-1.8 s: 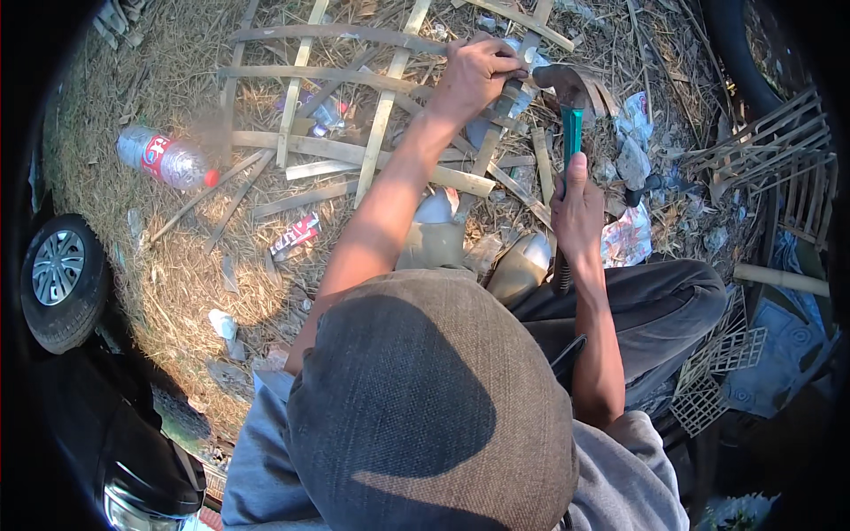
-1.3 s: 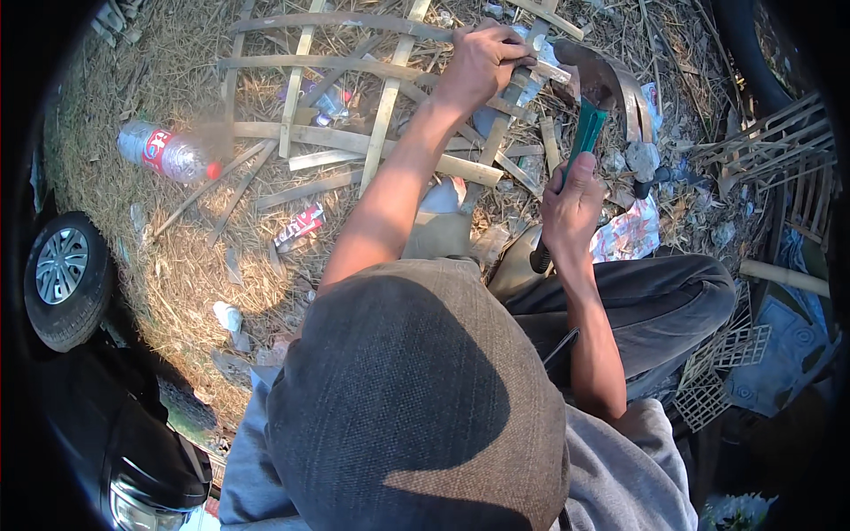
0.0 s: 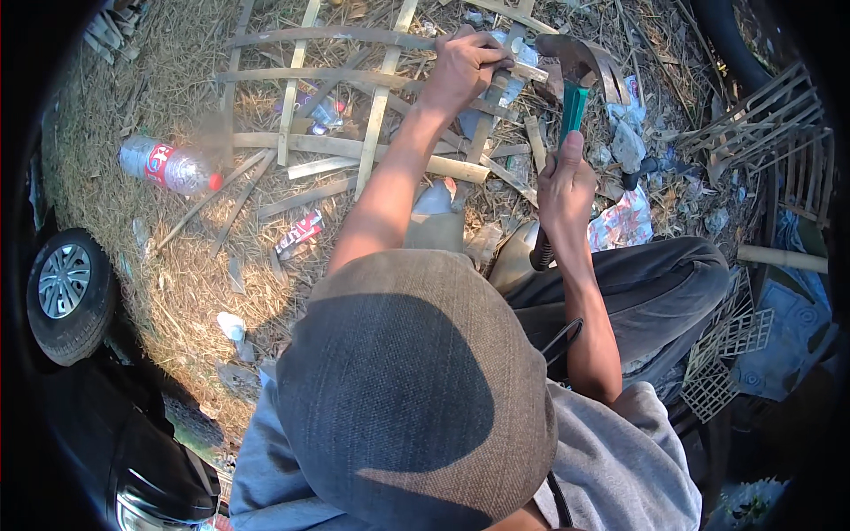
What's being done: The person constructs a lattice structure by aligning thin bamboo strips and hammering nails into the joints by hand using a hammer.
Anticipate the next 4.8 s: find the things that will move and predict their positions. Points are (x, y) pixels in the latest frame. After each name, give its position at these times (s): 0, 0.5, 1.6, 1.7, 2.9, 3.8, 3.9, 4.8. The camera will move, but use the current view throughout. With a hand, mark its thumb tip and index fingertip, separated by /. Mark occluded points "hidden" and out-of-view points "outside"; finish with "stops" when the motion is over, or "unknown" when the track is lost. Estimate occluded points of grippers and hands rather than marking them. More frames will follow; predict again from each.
claw hammer with green and black handle: (572, 114) (573, 115) (549, 115) (550, 109) (562, 105) (555, 108) (573, 105) (528, 105)
left hand: (500, 63)/(510, 56) (503, 62)/(514, 54) (504, 61)/(513, 52) (504, 62)/(512, 53) (496, 65)/(472, 48) (487, 56)/(478, 44) (498, 60)/(475, 46) (488, 58)/(467, 34)
right hand: (572, 134)/(551, 185) (573, 138)/(551, 185) (562, 128)/(544, 175) (555, 128)/(541, 175) (571, 127)/(548, 180) (563, 128)/(547, 179) (582, 123)/(559, 176) (532, 123)/(526, 176)

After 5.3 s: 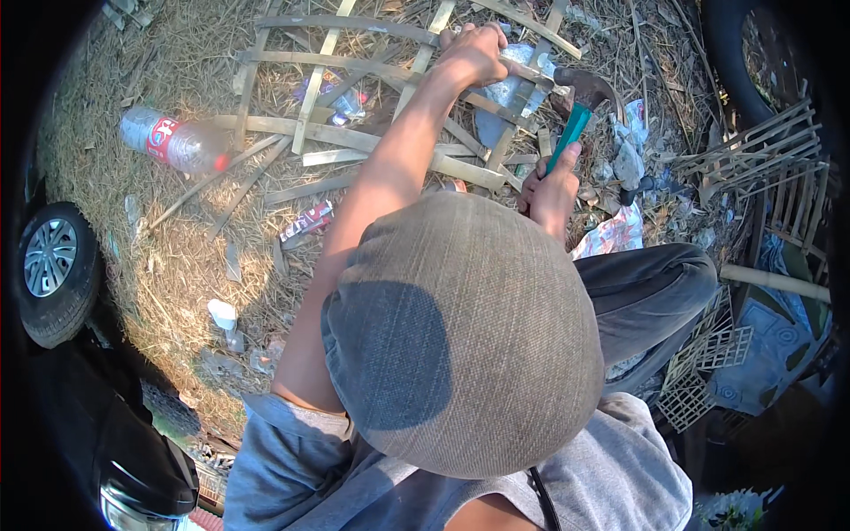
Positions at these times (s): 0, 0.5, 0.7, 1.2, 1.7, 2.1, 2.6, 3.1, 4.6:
claw hammer with green and black handle: (571, 130) (594, 136) (643, 116) (673, 123) (683, 117) (643, 130) (613, 156) (549, 114) (537, 121)
bamboo strip lattice: (398, 76) (396, 80) (380, 85) (380, 79) (383, 76) (389, 69) (410, 59) (468, 18) (428, 49)
left hand: (504, 73)/(501, 47) (503, 64)/(497, 42) (483, 71)/(481, 51) (475, 63)/(475, 43) (486, 61)/(476, 43) (503, 58)/(488, 42) (516, 71)/(480, 29) (533, 2)/outside (543, 74)/(506, 61)
right hand: (579, 144)/(541, 176) (597, 152)/(554, 176) (660, 131)/(606, 171) (692, 135)/(626, 162) (696, 146)/(619, 152) (659, 154)/(605, 178) (631, 149)/(595, 170) (545, 117)/(552, 127) (501, 130)/(483, 155)

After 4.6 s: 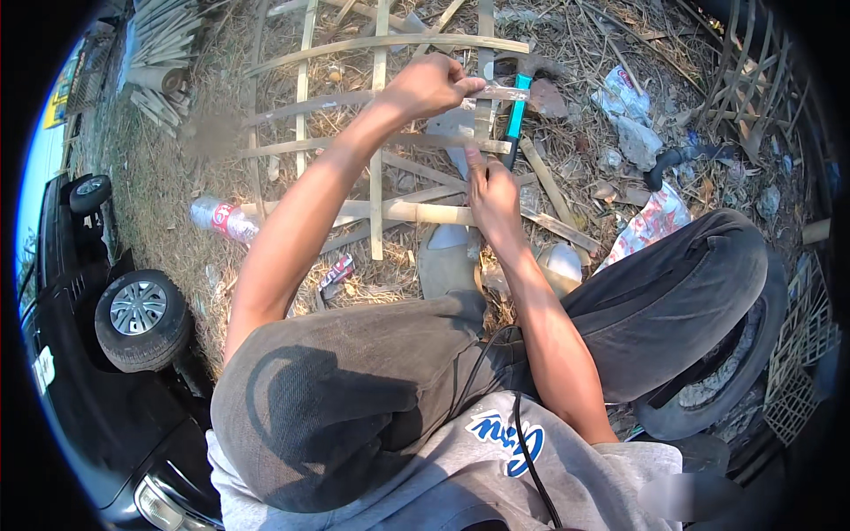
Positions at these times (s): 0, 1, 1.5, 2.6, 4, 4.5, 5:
claw hammer with green and black handle: (514, 130) (514, 130) (514, 130) (514, 130) (514, 130) (514, 130) (545, 128)
bamboo strip lattice: (376, 106) (412, 94) (434, 60) (385, 124) stops
left hand: (483, 84)/(452, 88) (458, 92)/(448, 72) (461, 76)/(443, 63) (466, 94)/(474, 85) (488, 99)/(488, 88) stops
right hand: (468, 151)/(471, 181) (658, 288)/(657, 296) (632, 286)/(635, 287) (506, 95)/(502, 86) (500, 101)/(499, 79) (524, 124)/(538, 137) (535, 127)/(543, 149)

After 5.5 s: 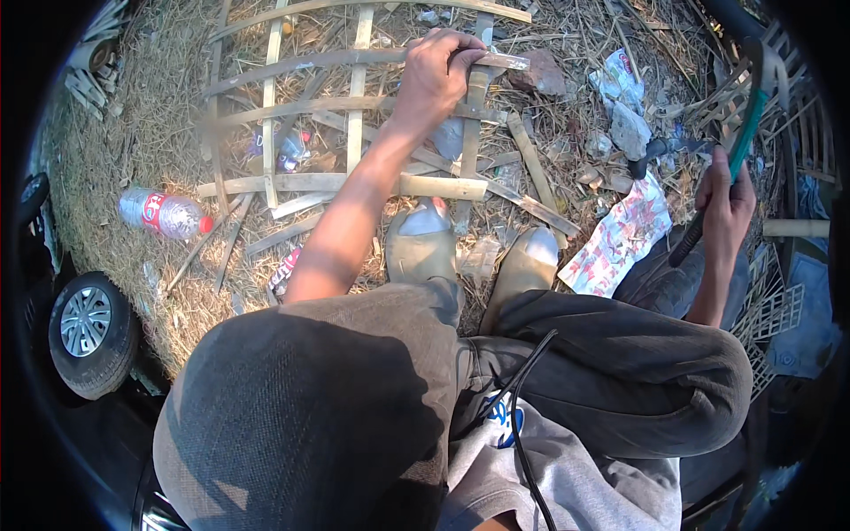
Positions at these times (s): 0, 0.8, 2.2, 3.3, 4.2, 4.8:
claw hammer with green and black handle: (741, 146) (586, 119) (552, 122) (576, 108) (575, 105) (579, 95)
left hand: (477, 53)/(477, 47) (501, 52)/(502, 47) (487, 50)/(489, 45) (491, 48)/(492, 43) (491, 51)/(495, 30) (478, 55)/(461, 30)
right hand: (719, 152)/(710, 162) (582, 129)/(575, 183) (555, 135)/(543, 188) (583, 130)/(556, 194) (576, 123)/(555, 177) (575, 130)/(562, 190)

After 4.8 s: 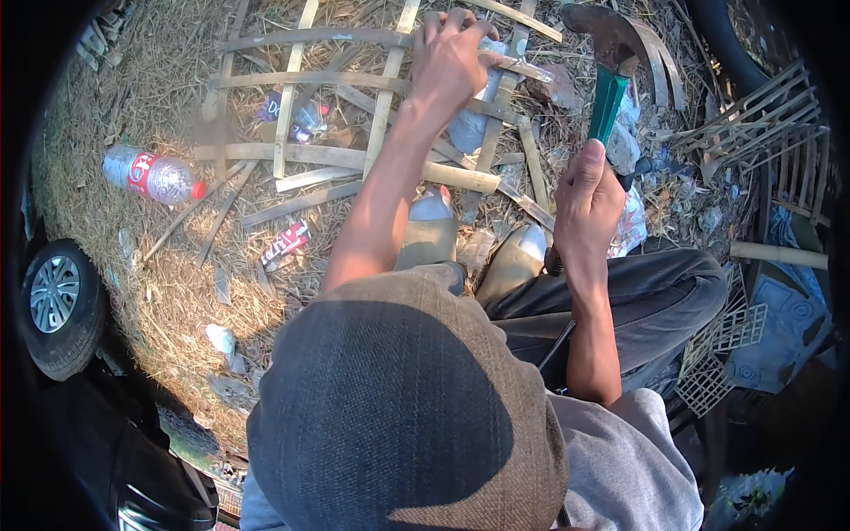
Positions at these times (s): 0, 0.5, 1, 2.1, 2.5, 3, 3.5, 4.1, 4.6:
claw hammer with green and black handle: (602, 119) (561, 120) (624, 103) (595, 110) (556, 121) (746, 158) (607, 179) (627, 185) (658, 206)
bamboo strip lattice: (379, 66) (385, 69) (385, 68) (383, 65) (381, 73) (387, 55) (412, 50) (445, 42) outside
left hand: (500, 63)/(488, 38) (498, 63)/(467, 42) (503, 60)/(476, 41) (495, 57)/(472, 42) (496, 57)/(472, 41) (495, 61)/(464, 45) (544, 64)/(516, 41) (457, 14)/(421, 37) outside/(393, 13)
right hand: (590, 145)/(569, 193) (567, 136)/(558, 186) (618, 131)/(590, 180) (605, 138)/(575, 178) (569, 141)/(552, 179) (712, 124)/(676, 161) (622, 113)/(631, 122) (614, 98)/(584, 124) (746, 188)/(721, 164)

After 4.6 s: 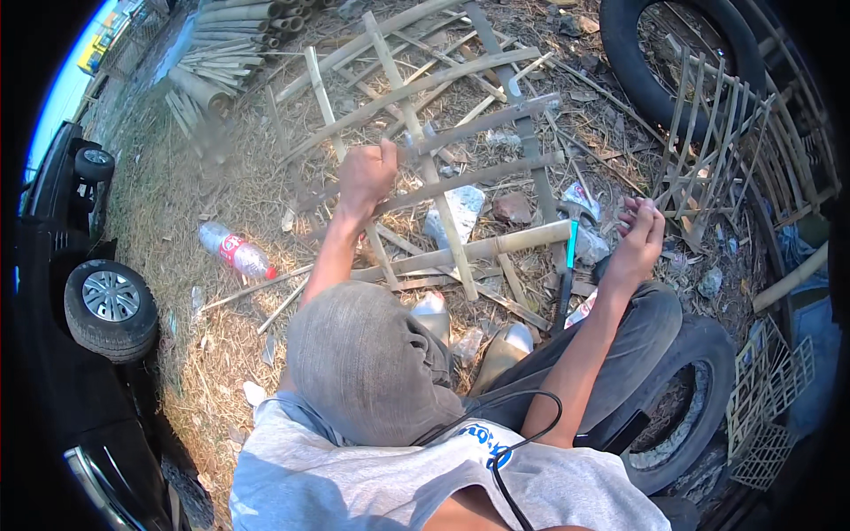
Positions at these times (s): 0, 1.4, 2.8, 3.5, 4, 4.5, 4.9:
bamboo strip lattice: (422, 149) (438, 124) (484, 141) (474, 91) (516, 82) (515, 85) (514, 96)
left hand: (391, 143)/(388, 174) (467, 138)/(433, 134) (522, 164)/(492, 151) (504, 80)/(480, 77) (524, 39)/(520, 57) (527, 56)/(518, 66) (520, 72)/(517, 85)
right hand: (642, 204)/(625, 203) (424, 188)/(440, 204) (467, 176)/(478, 215) (535, 138)/(549, 135) (497, 160)/(514, 147) (529, 123)/(528, 122) (558, 113)/(532, 112)

